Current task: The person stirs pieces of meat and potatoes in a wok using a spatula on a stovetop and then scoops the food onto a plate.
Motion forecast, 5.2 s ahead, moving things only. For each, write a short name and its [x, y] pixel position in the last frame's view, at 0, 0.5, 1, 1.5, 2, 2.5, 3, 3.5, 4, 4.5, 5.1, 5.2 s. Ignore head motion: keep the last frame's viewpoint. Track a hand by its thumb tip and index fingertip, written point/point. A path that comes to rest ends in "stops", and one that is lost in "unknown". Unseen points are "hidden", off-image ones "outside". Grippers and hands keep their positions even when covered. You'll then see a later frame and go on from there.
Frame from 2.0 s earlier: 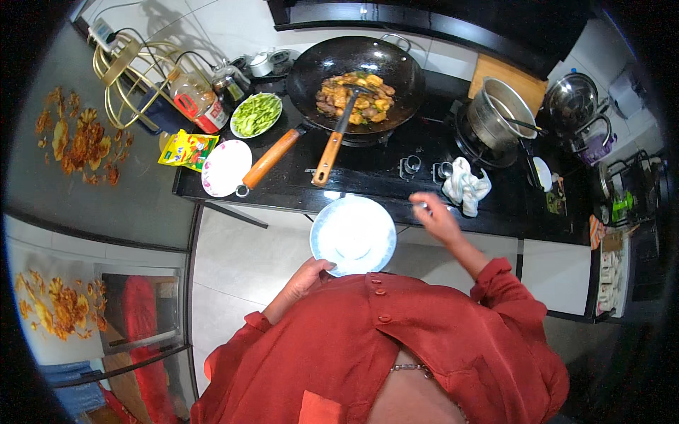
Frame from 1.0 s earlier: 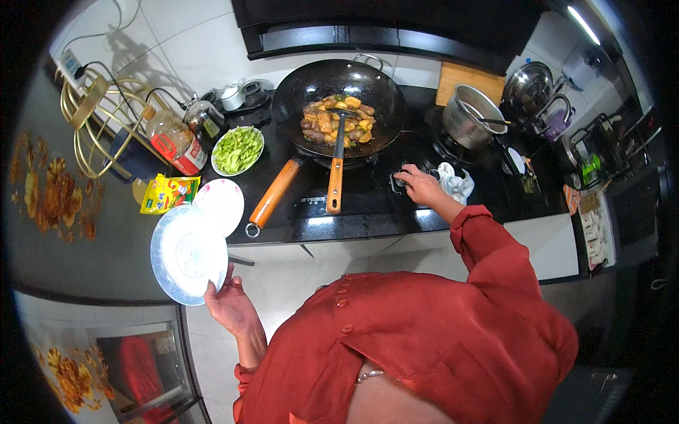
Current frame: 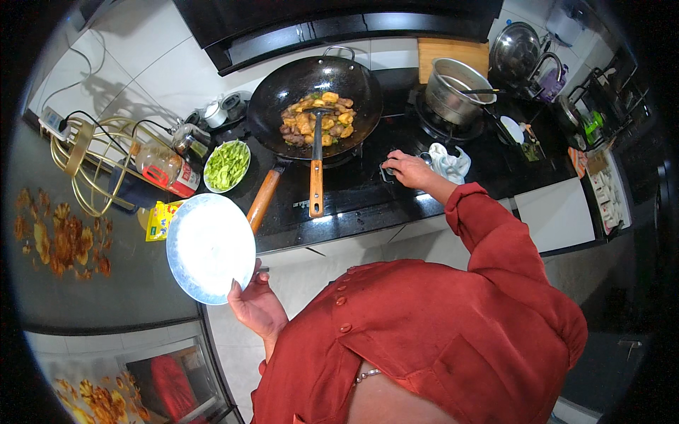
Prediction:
blue-rimmed white plate: [211, 249] [223, 244] [233, 242] [235, 244] [232, 247] [195, 257] [210, 234] [212, 225] [219, 226] [220, 227] [212, 234] [213, 233]
wooden-handled metal spatula: [317, 159] [317, 159] [317, 159] [317, 159] [317, 159] [317, 158] [392, 63] [306, 131] [304, 148] [391, 79] [323, 88] [342, 68]
left hand: [232, 283]/[228, 262] [246, 280]/[241, 257] [256, 279]/[249, 257] [257, 280]/[249, 259] [254, 282]/[246, 260] [213, 290]/[207, 272] [221, 265]/[221, 248] [222, 255]/[224, 238] [225, 255]/[231, 239] [224, 257]/[237, 241] [221, 262]/[227, 244] [222, 261]/[228, 242]
right hand: [394, 172]/[386, 167] [394, 172]/[386, 167] [395, 172]/[385, 168] [394, 171]/[384, 162] [393, 168]/[385, 154] [326, 193]/[309, 187] [389, 31]/[391, 34] [307, 139]/[298, 134] [304, 168]/[296, 164] [379, 38]/[386, 48] [322, 94]/[320, 89] [330, 69]/[330, 67]

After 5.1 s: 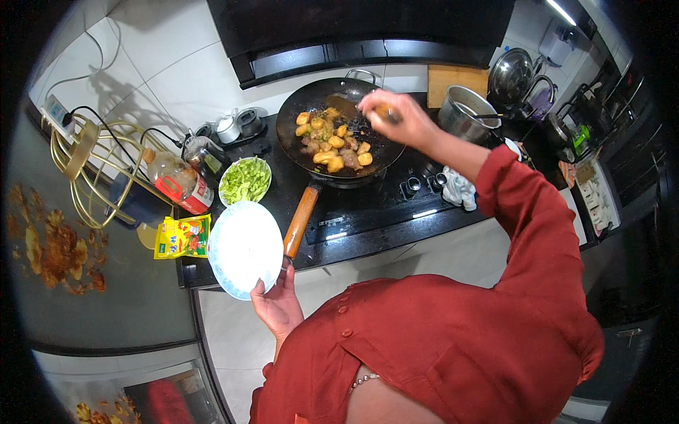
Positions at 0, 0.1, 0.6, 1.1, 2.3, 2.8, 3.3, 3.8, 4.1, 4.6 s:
wooden-handled metal spatula: [366, 109] [379, 92] [352, 174] [374, 102] [367, 131] [363, 95] [370, 166] [372, 90] [371, 117] [387, 144]
right hand: [371, 115]/[369, 110] [375, 92]/[374, 90] [375, 198]/[358, 187] [376, 94]/[375, 93] [372, 127]/[369, 124] [378, 80]/[376, 83] [390, 183]/[388, 175] [376, 71]/[376, 79] [384, 91]/[383, 98] [403, 130]/[400, 132]

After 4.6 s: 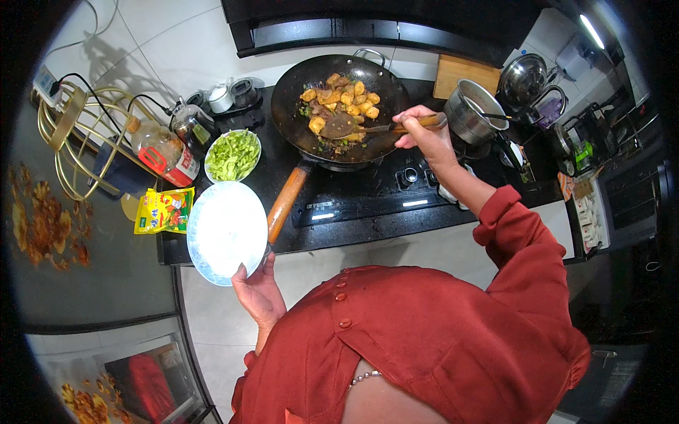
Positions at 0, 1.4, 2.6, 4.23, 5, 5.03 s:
wooden-handled metal spatula: [384, 128] [383, 132] [393, 113] [404, 132] [372, 78] [375, 78]
right hand: [404, 115]/[400, 117] [406, 118]/[401, 121] [415, 96]/[411, 100] [428, 126]/[421, 127] [387, 70]/[383, 75] [387, 65]/[384, 70]

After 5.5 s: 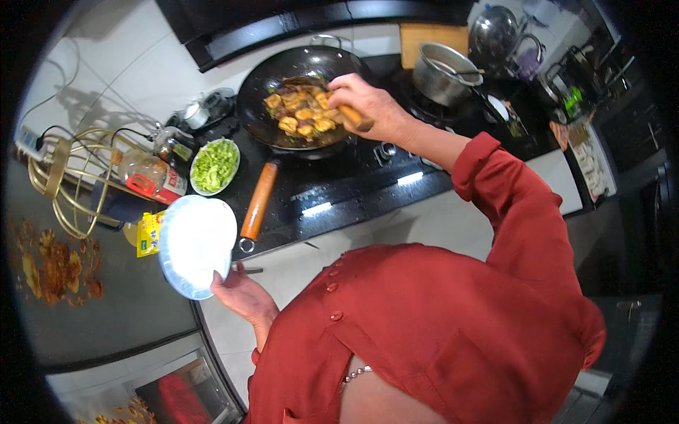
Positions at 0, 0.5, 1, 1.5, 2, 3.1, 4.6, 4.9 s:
blue-rimmed white plate: [197, 247] [205, 225] [215, 231] [222, 231] [239, 211] [267, 206] [226, 172] [226, 168]
wooden-handled metal spatula: [331, 99] [330, 138] [330, 138] [330, 138] [330, 138] [330, 138] [368, 97] [342, 87]
left hand: [212, 275]/[210, 257] [221, 263]/[218, 243] [232, 268]/[229, 248] [237, 265]/[234, 248] [251, 248]/[247, 230] [283, 238]/[272, 226] [228, 200]/[227, 190] [229, 197]/[231, 187]
right hand: [349, 118]/[338, 104] [377, 147]/[359, 139] [393, 158]/[384, 155] [390, 158]/[386, 143] [382, 156]/[393, 147] [373, 170]/[358, 143] [391, 81]/[385, 85] [361, 93]/[356, 85]

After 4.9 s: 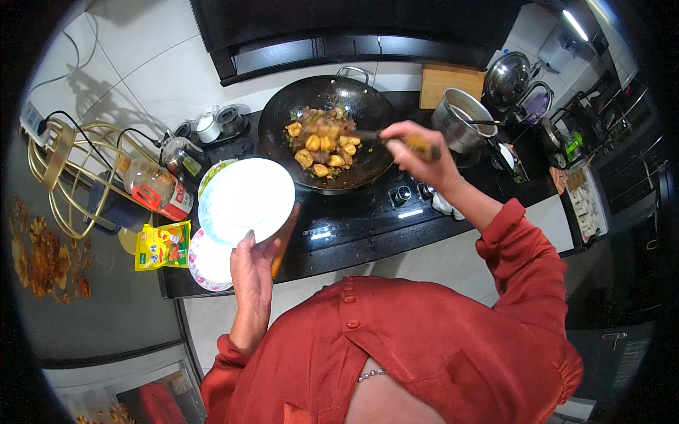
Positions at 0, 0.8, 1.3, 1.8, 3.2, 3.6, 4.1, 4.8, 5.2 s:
blue-rimmed white plate: [246, 202] [220, 238] [228, 275] [275, 318] [288, 369] [293, 368] [297, 356] [223, 274] [226, 236]
wooden-handled metal spatula: [377, 137] [347, 159] [354, 198] [354, 198] [354, 198] [354, 198] [354, 198] [344, 186] [388, 119]
left hand: [250, 234]/[249, 221] [226, 275]/[224, 255] [233, 322]/[225, 295] [282, 364]/[269, 336] [300, 408]/[286, 383] [307, 404]/[291, 381] [313, 395]/[295, 370] [232, 317]/[230, 293] [224, 274]/[231, 256]
right hand: [395, 145]/[390, 136] [358, 166]/[347, 154] [391, 247]/[380, 239] [443, 357]/[425, 370] [442, 374]/[429, 372] [447, 367]/[444, 367] [389, 344]/[377, 343] [356, 227]/[345, 211] [398, 82]/[400, 91]

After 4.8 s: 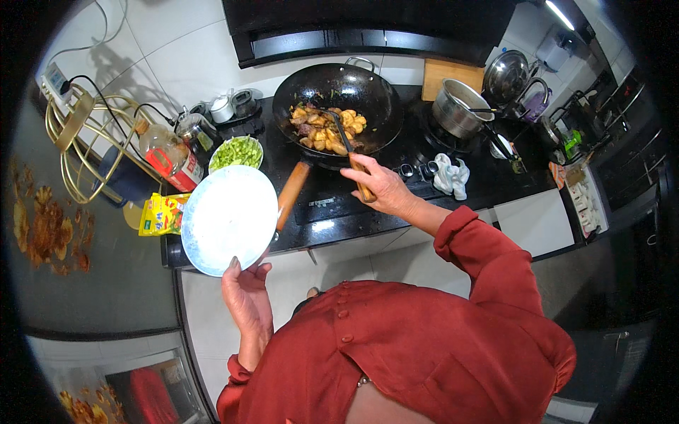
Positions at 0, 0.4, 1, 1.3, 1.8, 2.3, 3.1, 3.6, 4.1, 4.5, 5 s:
blue-rimmed white plate: [229, 220] [235, 191] [246, 191] [245, 192] [251, 182] [250, 181] [258, 174] [264, 170] [294, 140] [311, 119] [302, 119]
wooden-handled metal spatula: [349, 151] [389, 89] [366, 108] [342, 99] [398, 100] [346, 87] [417, 105] [381, 124] [407, 100] [396, 81] [362, 56]
left hand: [234, 262]/[234, 244] [230, 226]/[238, 213] [241, 224]/[248, 211] [241, 225]/[248, 212] [246, 217]/[253, 204] [246, 215]/[245, 201] [251, 204]/[251, 192] [253, 197]/[258, 188] [287, 156]/[291, 153] [304, 137]/[307, 133] [295, 140]/[298, 134]
right hand: [360, 192]/[350, 174] [397, 57]/[400, 66] [383, 96]/[379, 97] [348, 102]/[346, 97] [425, 81]/[423, 85] [356, 98]/[351, 92] [443, 68]/[442, 77] [417, 113]/[409, 115] [458, 91]/[448, 92] [448, 50]/[436, 57] [399, 31]/[388, 39]

